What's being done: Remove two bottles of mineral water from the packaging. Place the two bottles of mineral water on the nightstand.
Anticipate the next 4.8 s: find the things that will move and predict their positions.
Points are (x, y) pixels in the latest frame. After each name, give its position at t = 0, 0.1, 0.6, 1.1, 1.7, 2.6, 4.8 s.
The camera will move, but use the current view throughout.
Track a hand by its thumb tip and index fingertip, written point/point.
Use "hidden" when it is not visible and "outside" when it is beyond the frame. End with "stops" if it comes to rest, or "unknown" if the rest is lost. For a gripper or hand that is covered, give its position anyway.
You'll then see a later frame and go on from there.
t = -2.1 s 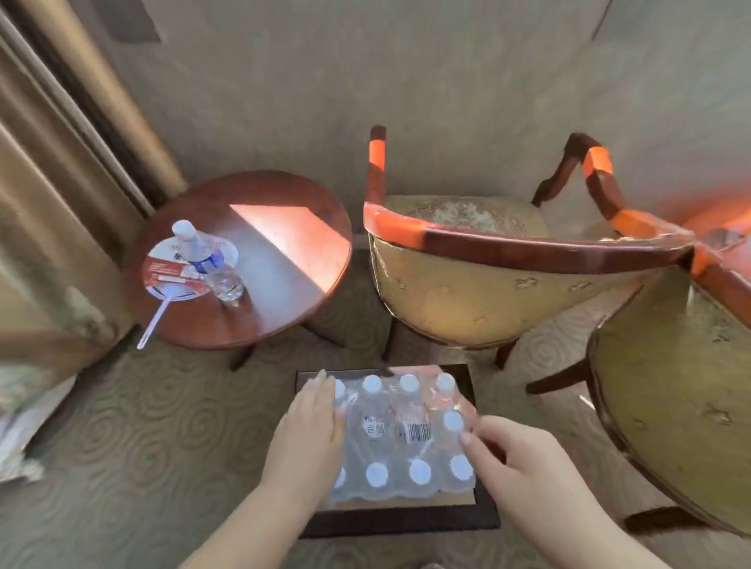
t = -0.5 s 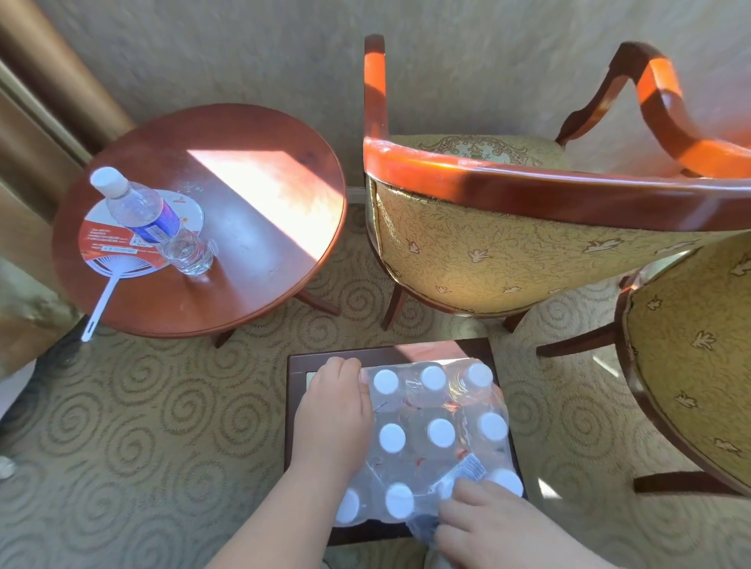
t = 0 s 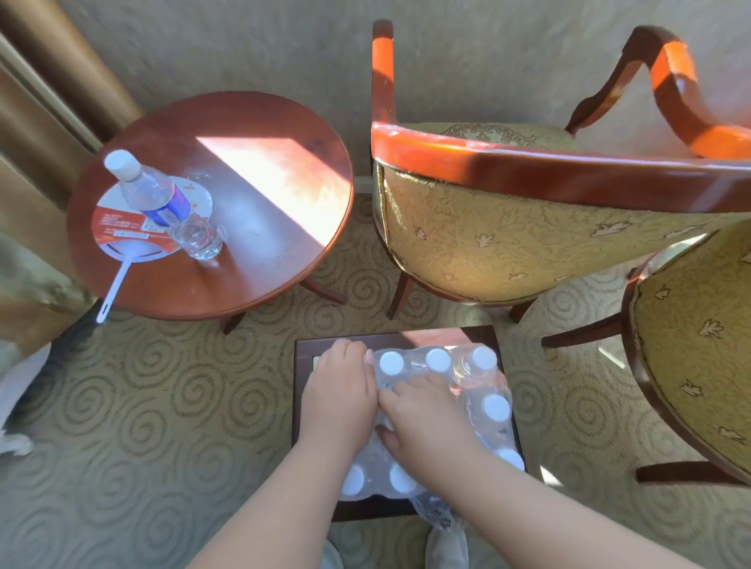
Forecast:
clear water bottle with red label: (394, 423) (394, 423) (453, 349) (394, 284) (367, 289) (368, 282) hidden
clear water bottle with red label: (445, 416) (445, 416) (445, 416) (445, 416) (479, 381) (537, 320) hidden
left hand: (364, 353)/(368, 367) (364, 351)/(367, 365) (349, 311)/(366, 308) (451, 319)/(396, 263) (426, 317)/(367, 267) (429, 308)/(365, 261) unknown
right hand: (389, 442)/(401, 430) (386, 425)/(394, 421) (466, 302)/(484, 309) (468, 223)/(453, 256) (428, 423)/(424, 413) (542, 303)/(554, 289) unknown

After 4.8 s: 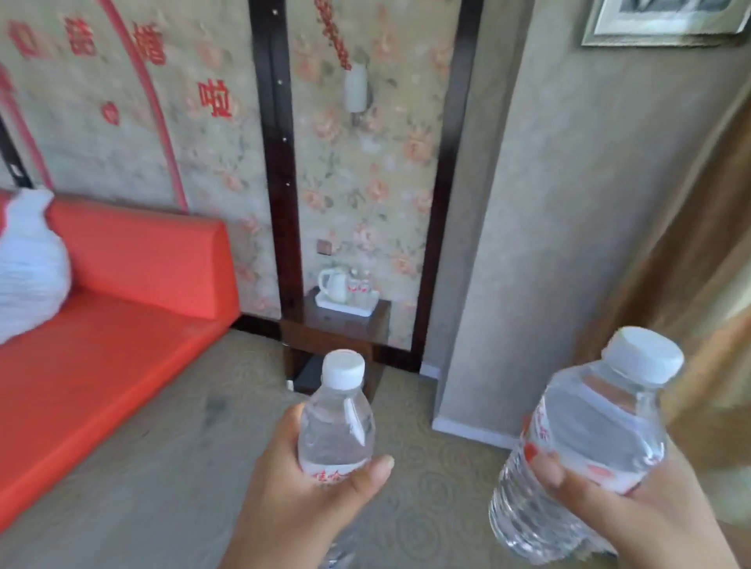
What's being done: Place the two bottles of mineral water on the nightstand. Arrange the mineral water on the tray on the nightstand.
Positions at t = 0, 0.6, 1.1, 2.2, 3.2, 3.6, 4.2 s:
clear water bottle with red label: (337, 452) (283, 282) (293, 250) (337, 301) stops
clear water bottle with red label: hidden hidden (337, 216) (348, 290) (346, 296) stops
clear water bottle with red label: (353, 286) (353, 286) (353, 286) (353, 286) (353, 286) (358, 286) (352, 269)
clear water bottle with red label: (365, 289) (365, 289) (365, 289) (365, 289) (365, 289) (365, 287) (364, 262)
left hand: (383, 487)/(346, 414) (305, 280)/(283, 238) (305, 236)/(299, 228) (341, 286)/(342, 286) (337, 261)/(340, 260) (359, 271)/(358, 271) (357, 252)/(356, 255)

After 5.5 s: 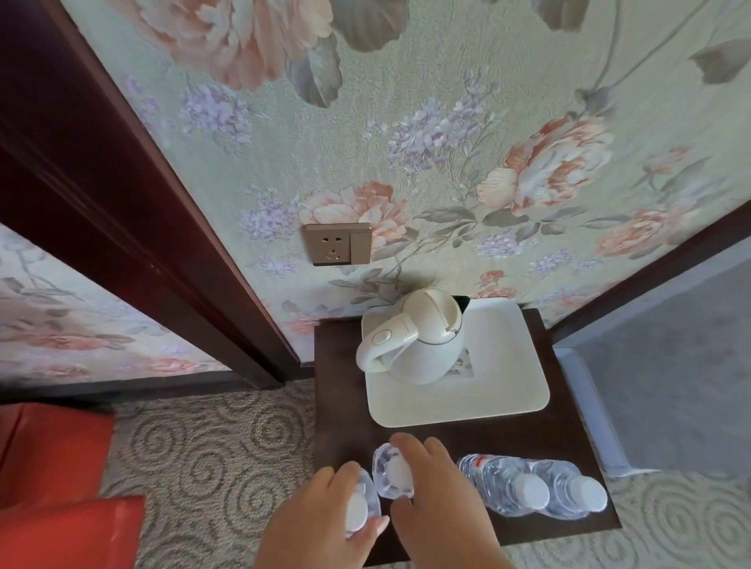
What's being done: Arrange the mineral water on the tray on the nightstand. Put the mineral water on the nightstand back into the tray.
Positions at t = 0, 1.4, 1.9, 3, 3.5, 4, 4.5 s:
clear water bottle with red label: (499, 482) (526, 380) (488, 298) (475, 301) stops
clear water bottle with red label: (563, 490) (577, 370) (531, 297) (525, 295) (517, 298) stops
clear water bottle with red label: (360, 504) hidden hidden (387, 490) stops
clear water bottle with red label: (393, 472) (371, 474) stops
left hand: (391, 511)/(367, 457) (578, 360)/(565, 352) (512, 278)/(515, 264) (505, 287)/(497, 279) (506, 274)/(497, 259) (505, 277)/(497, 270) (501, 274)/(490, 259)
right hand: (398, 489)/(382, 435) (589, 349)/(592, 348) (536, 270)/(546, 277) (546, 258)/(545, 268) (516, 265)/(527, 250) (534, 274)/(516, 265) (532, 269)/(514, 260)

